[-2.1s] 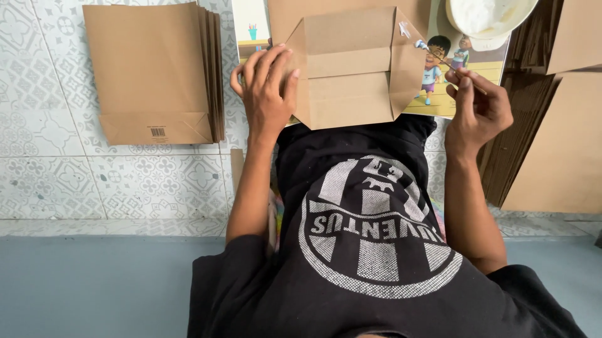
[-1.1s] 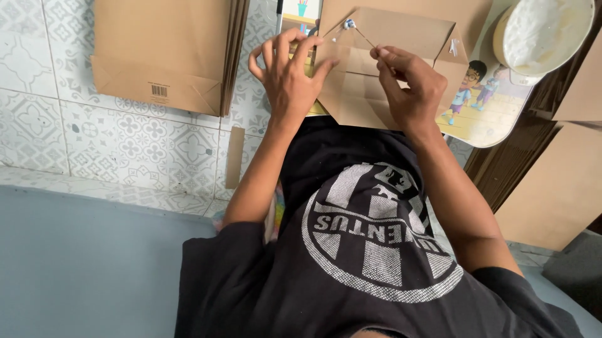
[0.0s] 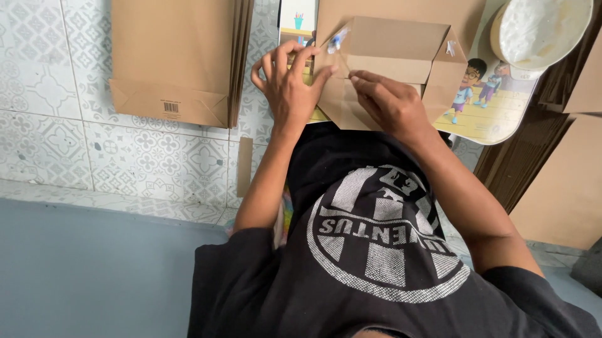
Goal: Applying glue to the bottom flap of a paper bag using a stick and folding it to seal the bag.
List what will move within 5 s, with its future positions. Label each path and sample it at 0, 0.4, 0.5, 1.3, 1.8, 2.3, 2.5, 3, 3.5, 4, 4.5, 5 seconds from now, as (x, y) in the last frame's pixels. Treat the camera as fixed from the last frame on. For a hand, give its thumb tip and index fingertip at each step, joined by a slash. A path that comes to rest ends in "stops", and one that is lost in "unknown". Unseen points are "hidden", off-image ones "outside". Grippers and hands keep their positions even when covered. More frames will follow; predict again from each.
brown paper bag with folded bottom flaps: (390, 55) (393, 54) (392, 54) (393, 55) (395, 57) (393, 53) (394, 55) (394, 55) (397, 56) (388, 54) (377, 56) (375, 56)
thin wooden glue stick with blue tip: (350, 71) (353, 69) (342, 78) (358, 76) (358, 80) (366, 55) (351, 73) (344, 78) (356, 74) (470, 86) (458, 71) (451, 82)
left hand: (338, 67)/(317, 53) (340, 66)/(315, 54) (339, 66)/(314, 55) (340, 69)/(314, 56) (340, 69)/(314, 57) (341, 69)/(315, 57) (343, 69)/(315, 56) (342, 69)/(314, 55) (342, 69)/(312, 47) (383, 92)/(385, 56) (395, 115)/(419, 83) (392, 115)/(417, 84)
right hand: (358, 91)/(356, 81) (360, 89)/(359, 80) (354, 96)/(353, 87) (368, 94)/(366, 85) (365, 97)/(364, 87) (370, 74)/(370, 64) (359, 89)/(358, 77) (354, 94)/(353, 84) (362, 89)/(361, 79) (451, 102)/(458, 105) (457, 81)/(465, 81) (451, 93)/(459, 94)

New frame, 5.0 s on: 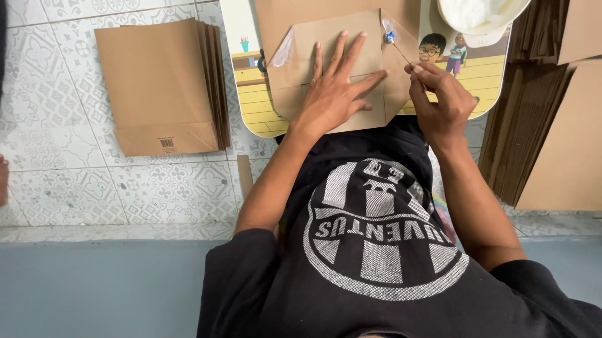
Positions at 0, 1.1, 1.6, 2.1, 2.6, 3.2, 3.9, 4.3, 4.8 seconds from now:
thin wooden glue stick with blue tip: (411, 64) (441, 64) (439, 47) (426, 38) (420, 37) (438, 55) (447, 60) (421, 42) (526, 10)
left hand: (371, 107)/(388, 72) (366, 104)/(383, 70) (367, 104)/(384, 71) (368, 105)/(384, 73) (369, 107)/(387, 73) (369, 104)/(384, 70) (367, 105)/(383, 72) (370, 106)/(385, 73) (325, 85)/(334, 81)
right hand: (416, 74)/(421, 74) (438, 73)/(443, 74) (440, 54)/(447, 55) (424, 43)/(431, 44) (416, 43)/(424, 43) (439, 64)/(444, 63) (444, 66)/(452, 66) (417, 47)/(423, 45) (541, 13)/(551, 5)

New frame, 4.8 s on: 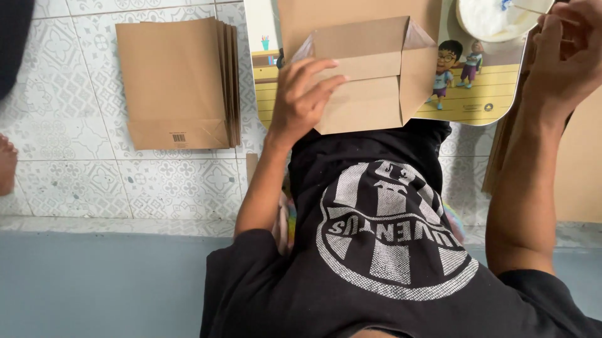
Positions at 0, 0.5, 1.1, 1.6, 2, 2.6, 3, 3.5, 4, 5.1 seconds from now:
brown paper bag with folded bottom flaps: (359, 55) (357, 58) (358, 60) (367, 64) (368, 56) (374, 49) (367, 55) (366, 57) (363, 54) (369, 56)
thin wooden glue stick with blue tip: (540, 12) (536, 26) (536, 39) stops
left hand: (335, 83)/(344, 78) (302, 84)/(287, 54) (306, 84)/(293, 59) (319, 90)/(313, 66) (316, 88)/(316, 66) (313, 78)/(310, 67) (310, 77)/(312, 62) (372, 52)/(369, 35) (331, 42)/(320, 28) (320, 95)/(315, 70)
right hand: (554, 18)/(564, 9) (572, 29)/(570, 37) (419, 69)/(436, 37) (384, 88)/(396, 69) (366, 98)/(382, 83) (298, 43)/(322, 36) (354, 43)/(378, 26) (368, 36)/(380, 30) unknown

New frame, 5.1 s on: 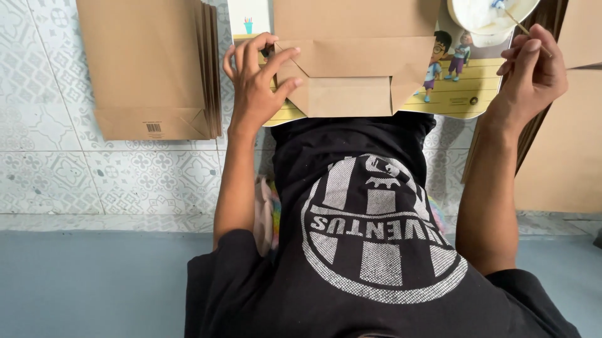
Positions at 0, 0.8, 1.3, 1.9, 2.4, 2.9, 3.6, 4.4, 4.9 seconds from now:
brown paper bag with folded bottom flaps: (356, 41) (334, 20) (331, 24) (336, 27) (337, 32) (338, 32) (338, 33) (336, 31) (336, 28)
thin wooden glue stick with blue tip: (525, 31) (525, 24) (523, 28) (486, 46) (393, 91) (358, 111) (408, 85) (345, 120) (356, 115)
left hand: (303, 82)/(298, 55) (314, 71)/(293, 39) (319, 80)/(308, 45) (327, 86)/(312, 45) (328, 88)/(313, 44) (324, 90)/(314, 45) stops
right hand: (535, 41)/(532, 29) (537, 31)/(522, 26) (541, 37)/(526, 31) (513, 77)/(504, 64) (406, 101)/(400, 94) (371, 124)/(366, 116) (413, 102)/(407, 96) (362, 132)/(356, 126) (368, 128)/(365, 122)

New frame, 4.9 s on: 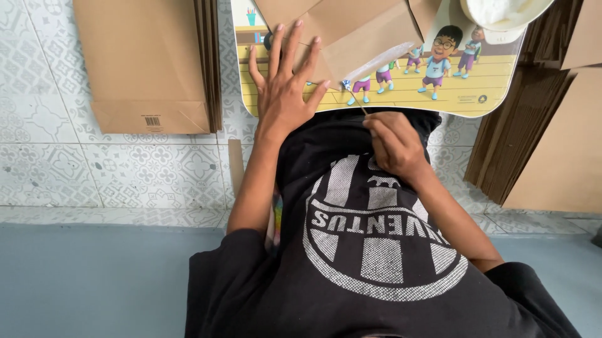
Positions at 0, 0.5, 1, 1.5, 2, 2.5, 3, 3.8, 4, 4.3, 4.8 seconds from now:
thin wooden glue stick with blue tip: (365, 112) (372, 108) (416, 80) (439, 63) (423, 76) (380, 92) (365, 106) (541, 19) (532, 17) (565, 29) (452, 57)
left hand: (328, 81)/(319, 38) (328, 81)/(320, 38) (328, 83)/(320, 39) (329, 84)/(320, 40) (328, 82)/(320, 38) (329, 83)/(319, 39) (328, 84)/(318, 40) (322, 89)/(318, 45) (320, 92)/(318, 47) (314, 95)/(313, 53) (313, 96)/(313, 53)
right hand: (376, 125)/(373, 119) (384, 120)/(380, 113) (423, 96)/(419, 89) (437, 85)/(433, 77) (419, 95)/(416, 88) (389, 110)/(384, 102) (379, 116)/(373, 108) (551, 35)/(537, 27) (547, 34)/(533, 25) (575, 49)/(558, 39) (465, 72)/(458, 66)

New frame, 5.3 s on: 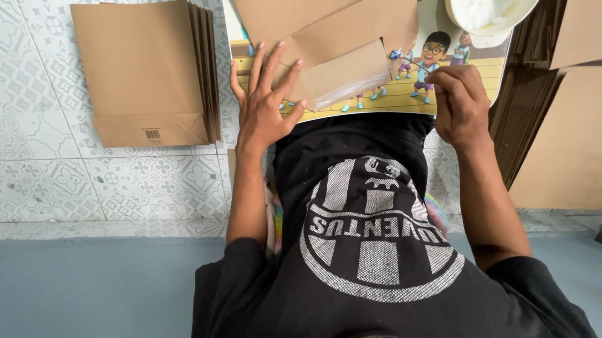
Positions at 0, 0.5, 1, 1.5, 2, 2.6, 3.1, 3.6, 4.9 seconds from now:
thin wooden glue stick with blue tip: (424, 69) (412, 91) (422, 75) (425, 61) (418, 84) (414, 86) (430, 64) (437, 61) (414, 86)
right hand: (435, 83)/(430, 79) (415, 104)/(411, 101) (425, 89)/(420, 88) (435, 63)/(430, 63) (431, 89)/(428, 87) (424, 91)/(422, 85) (440, 71)/(434, 68) (449, 70)/(445, 65) (427, 86)/(424, 82)

